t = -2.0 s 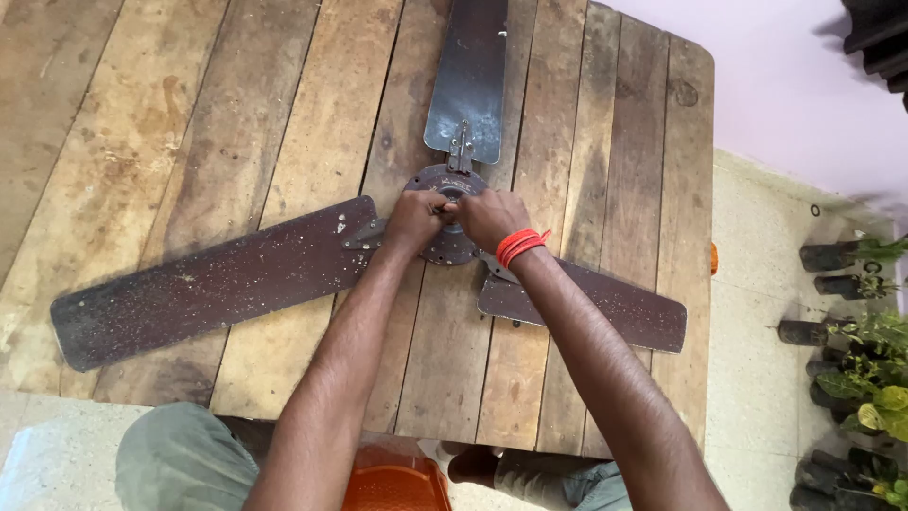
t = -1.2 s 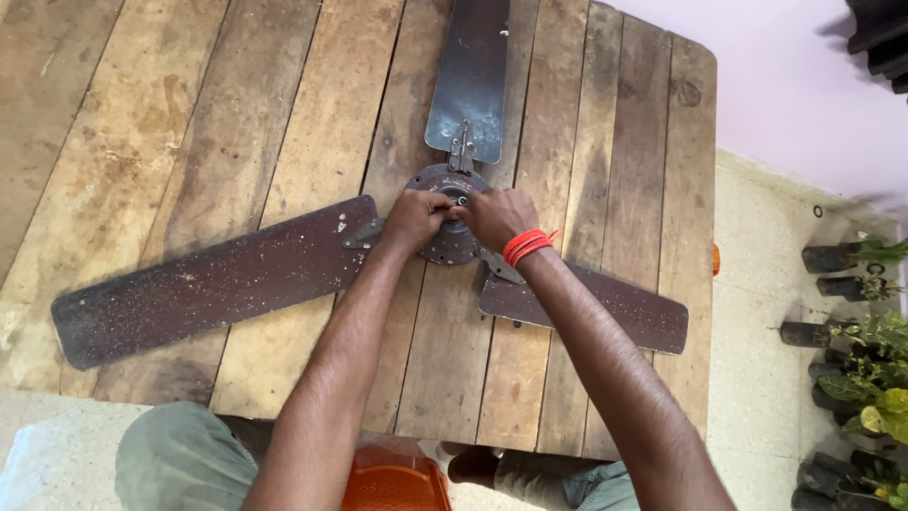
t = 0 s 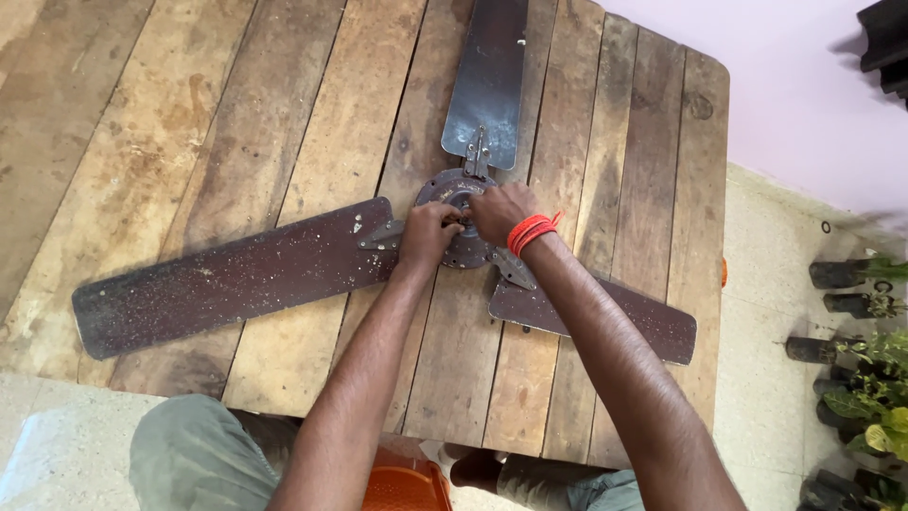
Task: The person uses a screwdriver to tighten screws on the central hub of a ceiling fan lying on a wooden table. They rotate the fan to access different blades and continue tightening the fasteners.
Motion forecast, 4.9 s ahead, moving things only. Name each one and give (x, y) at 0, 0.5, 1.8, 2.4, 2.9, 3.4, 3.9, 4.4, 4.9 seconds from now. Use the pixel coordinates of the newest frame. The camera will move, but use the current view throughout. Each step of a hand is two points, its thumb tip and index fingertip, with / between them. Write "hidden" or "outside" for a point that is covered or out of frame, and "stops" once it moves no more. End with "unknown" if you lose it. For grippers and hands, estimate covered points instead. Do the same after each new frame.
small screwdriver: hidden hidden hidden hidden hidden (534, 268) (527, 252) stops
left hand: (463, 228)/(461, 214) (463, 227)/(461, 214) (463, 227)/(458, 223) (462, 225)/(457, 219) (463, 227)/(459, 221) (475, 303)/(466, 255) (473, 289)/(468, 253) stops
right hand: (469, 214)/(490, 220) (468, 213)/(486, 214) (473, 217)/(470, 213) (468, 216)/(488, 228) (481, 225)/(485, 220) (535, 267)/(541, 255) (528, 253)/(533, 237) (523, 254)/(528, 239) (514, 251)/(521, 242)

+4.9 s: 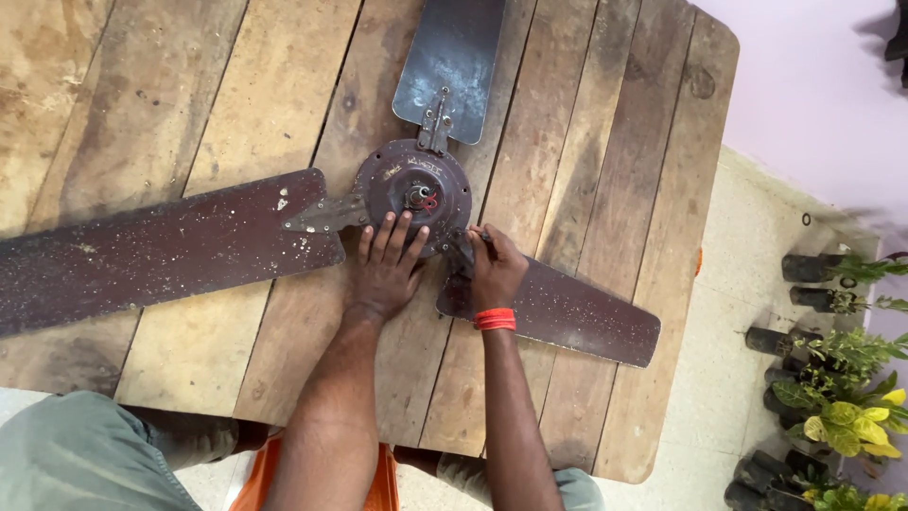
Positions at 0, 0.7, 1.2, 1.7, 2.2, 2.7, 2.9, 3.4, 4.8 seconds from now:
small screwdriver: (482, 236) (480, 234) (485, 219) (484, 225) hidden hidden hidden hidden (486, 256)
maroon ceiling fan blade: (555, 305) (555, 305) (555, 305) (554, 308) (555, 309) (548, 318) (546, 321) (544, 317) (549, 315)
left hand: (427, 268)/(425, 228) (433, 277)/(428, 229) (437, 313)/(425, 226) (442, 311)/(427, 227) (445, 301)/(431, 230) (444, 293)/(433, 232) stops
right hand: (474, 232)/(484, 222) (470, 230)/(479, 223) (472, 217)/(482, 207) (477, 226)/(482, 224) (491, 230)/(487, 225) (491, 227)/(483, 225) (493, 231)/(485, 228) (476, 229)/(481, 234) (485, 251)/(479, 249)

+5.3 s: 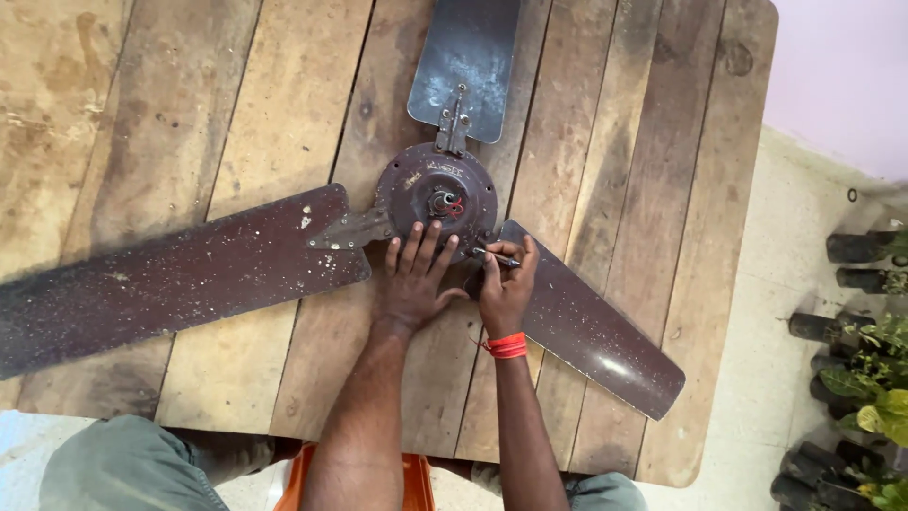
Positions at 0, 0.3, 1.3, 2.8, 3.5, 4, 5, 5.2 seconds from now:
small screwdriver: (499, 258) (502, 251) (494, 247) hidden (482, 251) (487, 247) (468, 284) (487, 258)
right hand: (491, 256)/(523, 232) (490, 252)/(518, 235) (494, 253)/(495, 238) (482, 252)/(483, 249) (477, 249)/(480, 255) (479, 262)/(483, 254) (460, 278)/(478, 290) (498, 259)/(495, 260)

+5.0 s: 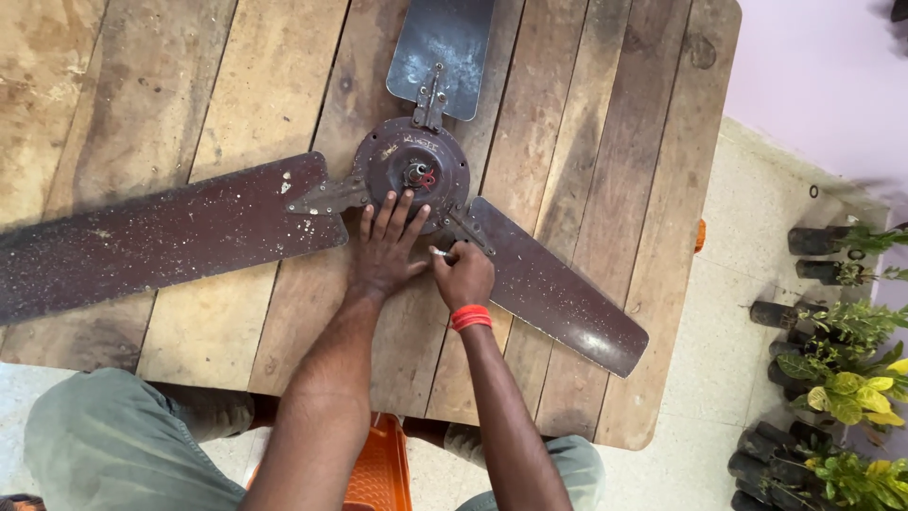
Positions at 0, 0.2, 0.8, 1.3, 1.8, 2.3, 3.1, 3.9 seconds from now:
small screwdriver: (443, 254) (461, 228) (482, 213) (477, 206) (471, 199) (474, 201) (479, 201) (475, 219)
left hand: (428, 265)/(424, 207) (439, 271)/(425, 206) (442, 274)/(424, 204) stops
right hand: (435, 248)/(453, 260) (470, 228)/(468, 230) (480, 202)/(481, 197) (468, 202)/(476, 192) (469, 205)/(473, 183) (461, 195)/(473, 191) (468, 195)/(477, 191) (465, 216)/(471, 206)

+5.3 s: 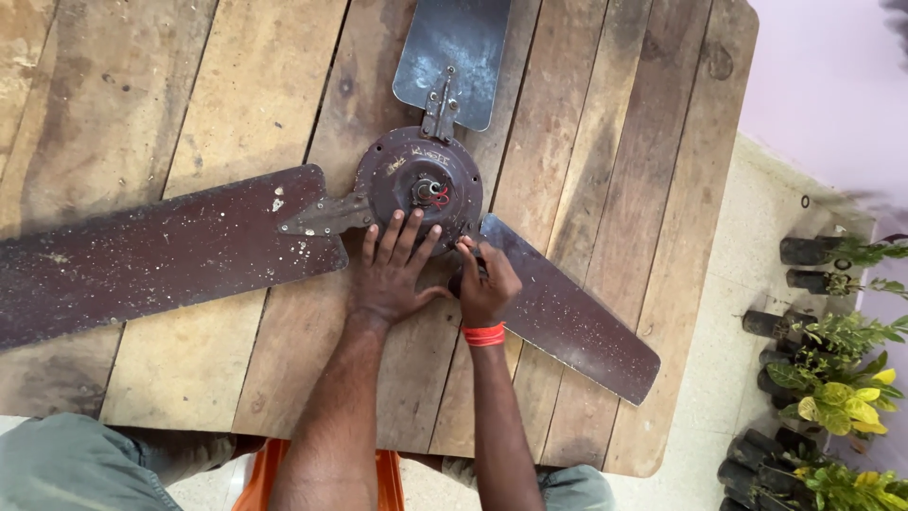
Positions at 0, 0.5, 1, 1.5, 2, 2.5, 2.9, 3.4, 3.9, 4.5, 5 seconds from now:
right hand: (462, 244)/(474, 241) (474, 245)/(479, 233) (463, 243)/(470, 240) (478, 249)/(480, 238) (473, 243)/(475, 234) (465, 247)/(474, 247) (481, 250)/(479, 236) (473, 247)/(480, 243) (473, 245)/(481, 242) (477, 248)/(486, 235) (466, 243)/(479, 239)

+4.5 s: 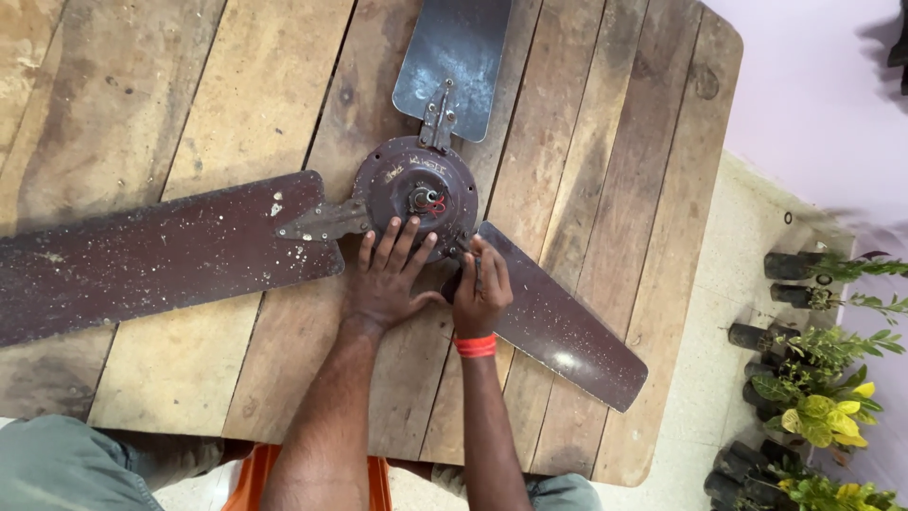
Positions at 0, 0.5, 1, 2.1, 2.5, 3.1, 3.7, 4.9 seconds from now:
small screwdriver: (475, 258) (470, 254) (464, 254) (488, 237) (483, 239) (501, 234) (486, 233) (484, 237)
right hand: (470, 253)/(479, 241) (460, 249)/(473, 245) (462, 258)/(465, 247) (481, 235)/(503, 214) (476, 232)/(483, 223) (491, 235)/(517, 215) (479, 234)/(493, 211) (474, 236)/(484, 232)

